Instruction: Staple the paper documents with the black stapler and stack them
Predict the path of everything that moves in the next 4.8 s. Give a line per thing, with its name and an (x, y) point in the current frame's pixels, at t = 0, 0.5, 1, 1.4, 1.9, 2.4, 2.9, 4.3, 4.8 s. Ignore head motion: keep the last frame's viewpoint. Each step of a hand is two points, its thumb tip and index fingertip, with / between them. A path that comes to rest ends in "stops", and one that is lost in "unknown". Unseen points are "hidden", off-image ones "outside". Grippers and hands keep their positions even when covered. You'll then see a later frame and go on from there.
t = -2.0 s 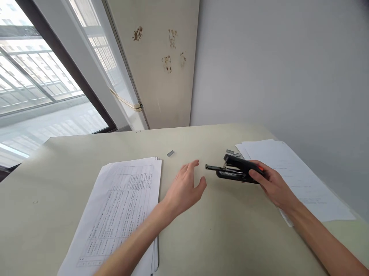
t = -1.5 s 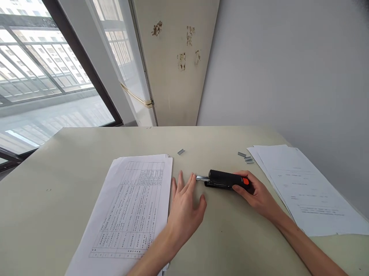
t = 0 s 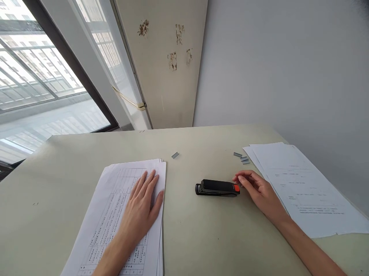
black stapler with orange button: (218, 188) (218, 188) (218, 188) (218, 188) (218, 187) (221, 188) (222, 188) (224, 189) (213, 195)
single strip of staples: (175, 155) (175, 155) (175, 155) (175, 155) (175, 155) (175, 155) (175, 155) (189, 162) (193, 196)
left hand: (162, 193)/(160, 174) (161, 194)/(160, 175) (162, 194)/(159, 175) (162, 193)/(160, 175) (162, 193)/(160, 175) (203, 193)/(201, 188) (192, 190)/(191, 187) (189, 161)/(187, 165) (200, 192)/(198, 190)
right hand: (239, 176)/(236, 179) (237, 177)/(234, 179) (236, 177)/(233, 180) (235, 183)/(227, 184) (234, 183)/(226, 184) (227, 192)/(224, 185) (230, 192)/(226, 185) (241, 185)/(234, 175) (202, 198)/(194, 191)

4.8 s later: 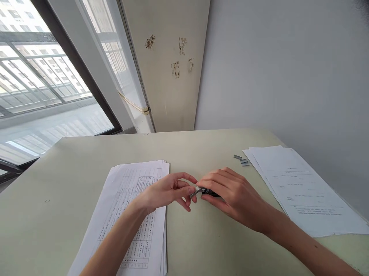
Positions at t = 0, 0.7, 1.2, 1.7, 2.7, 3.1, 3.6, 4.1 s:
black stapler with orange button: (213, 192) (211, 191) (221, 189) (223, 188) (226, 188) stops
left hand: (201, 188)/(199, 188) (196, 196)/(194, 190) (192, 189)/(192, 188) (195, 191)/(195, 189) (198, 208)/(199, 187) (206, 208)/(210, 185) (209, 209)/(215, 187) (196, 213)/(199, 188)
right hand: (204, 194)/(197, 188) (201, 192)/(199, 190) (221, 191)/(213, 177) (236, 193)/(229, 179) (229, 191)/(226, 184) (227, 191)/(227, 187) stops

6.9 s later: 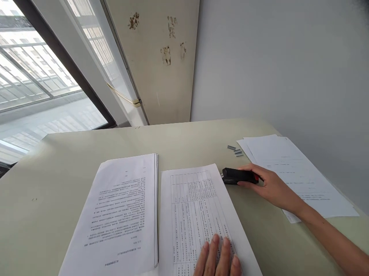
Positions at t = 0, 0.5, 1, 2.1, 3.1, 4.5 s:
black stapler with orange button: (239, 176) (241, 172) (239, 171) (221, 172) (217, 164) (217, 164)
right hand: (238, 180)/(235, 174) (241, 178)/(239, 172) (241, 177)/(237, 170) (215, 152)/(214, 151) (231, 155)/(223, 154) (239, 197)/(238, 190)

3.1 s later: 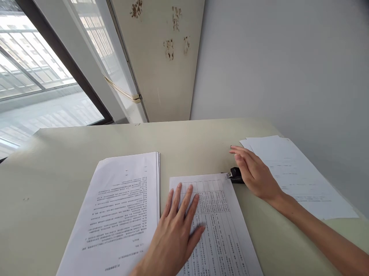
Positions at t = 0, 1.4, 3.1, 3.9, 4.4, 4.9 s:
black stapler with orange button: (238, 176) (238, 176) (238, 176) (238, 176) (238, 176) (235, 163)
paper document with printed table: (209, 230) (209, 230) hidden hidden (295, 176) (295, 176)
left hand: (204, 225)/(204, 196) (199, 236)/(199, 205) (195, 233)/(190, 201) stops
right hand: (238, 155)/(228, 154) (246, 198)/(243, 191) unknown

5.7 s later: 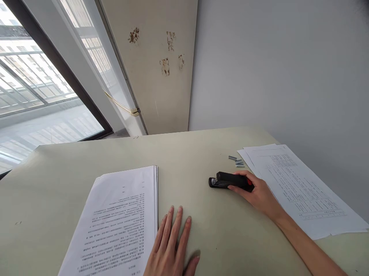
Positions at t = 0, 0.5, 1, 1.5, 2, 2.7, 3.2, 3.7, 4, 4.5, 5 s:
black stapler with orange button: (231, 181) (222, 204) (219, 206) (218, 206) (219, 208) (224, 224) (228, 242) (256, 239) (277, 241) (261, 222) (259, 223)
single strip of staples: hidden hidden hidden (195, 206) (195, 206) (195, 222) (196, 236) hidden hidden hidden hidden
left hand: (195, 250)/(192, 219) (200, 216)/(199, 199) (201, 212)/(201, 201) (202, 212)/(200, 201) (202, 212)/(201, 201) (188, 189)/(206, 197) (201, 205)/(215, 218) (202, 204)/(203, 208) (221, 170)/(225, 174) (248, 168)/(245, 159) (247, 167)/(247, 158)
right hand: (229, 185)/(232, 178) (221, 205)/(220, 197) (236, 190)/(227, 193) (237, 191)/(229, 197) (235, 199)/(228, 196) (227, 199)/(231, 208) (223, 210)/(227, 219) (251, 201)/(242, 208) (262, 210)/(250, 211) (249, 219)/(239, 212) (246, 218)/(237, 211)

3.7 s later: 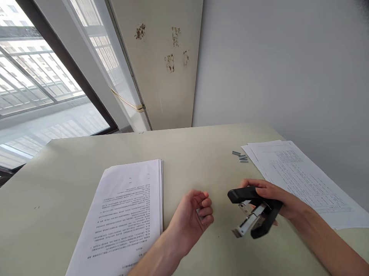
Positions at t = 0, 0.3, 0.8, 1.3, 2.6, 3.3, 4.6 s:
black stapler with orange button: (254, 210) (263, 218) (249, 216) (247, 215) (239, 212) (237, 213) (231, 209)
bunch of staple strips: (242, 156) (242, 156) hidden hidden (244, 156) (196, 143) (136, 153)
left hand: (205, 193)/(206, 197) (224, 162)/(227, 166) (251, 162)/(248, 153) (250, 161)/(251, 152) (250, 160)/(250, 155) (201, 143)/(200, 138) (142, 156)/(143, 155)
right hand: (252, 190)/(244, 197) (263, 199)/(252, 200) (250, 207)/(241, 202) (247, 207)/(238, 201) (248, 222)/(235, 206) (247, 221)/(236, 207) (237, 210)/(231, 202)

